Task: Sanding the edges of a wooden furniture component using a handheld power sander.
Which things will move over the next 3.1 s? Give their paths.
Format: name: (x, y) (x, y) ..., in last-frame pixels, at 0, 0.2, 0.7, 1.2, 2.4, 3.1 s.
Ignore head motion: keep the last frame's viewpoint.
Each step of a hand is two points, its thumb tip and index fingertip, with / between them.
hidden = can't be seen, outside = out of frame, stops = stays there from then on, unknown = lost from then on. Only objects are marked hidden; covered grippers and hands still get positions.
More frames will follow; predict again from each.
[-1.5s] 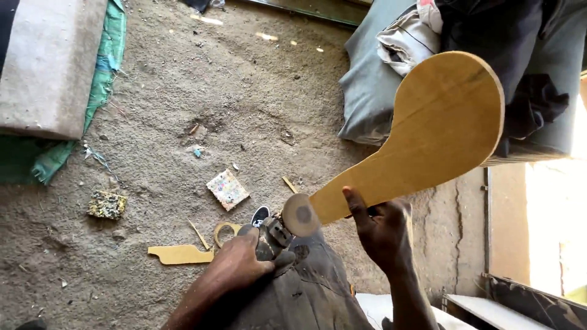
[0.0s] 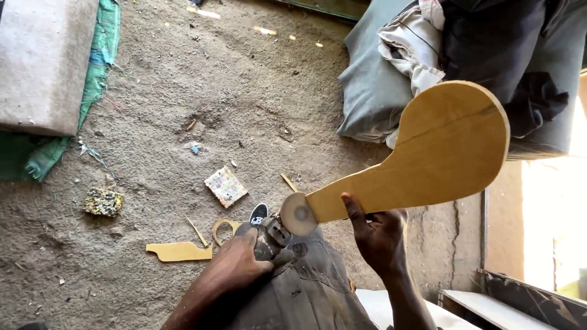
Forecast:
curved wooden panel: (431, 158) (435, 160) (469, 160) (420, 199) (352, 149) (355, 152)
handheld disc sander: (278, 232) (279, 232) (279, 231) hidden (304, 165) (307, 159)
right hand: (344, 199)/(346, 210) (346, 201)/(350, 219) (377, 188)/(381, 206) (422, 198)/(418, 195) (309, 177)/(331, 146) (332, 185)/(331, 167)

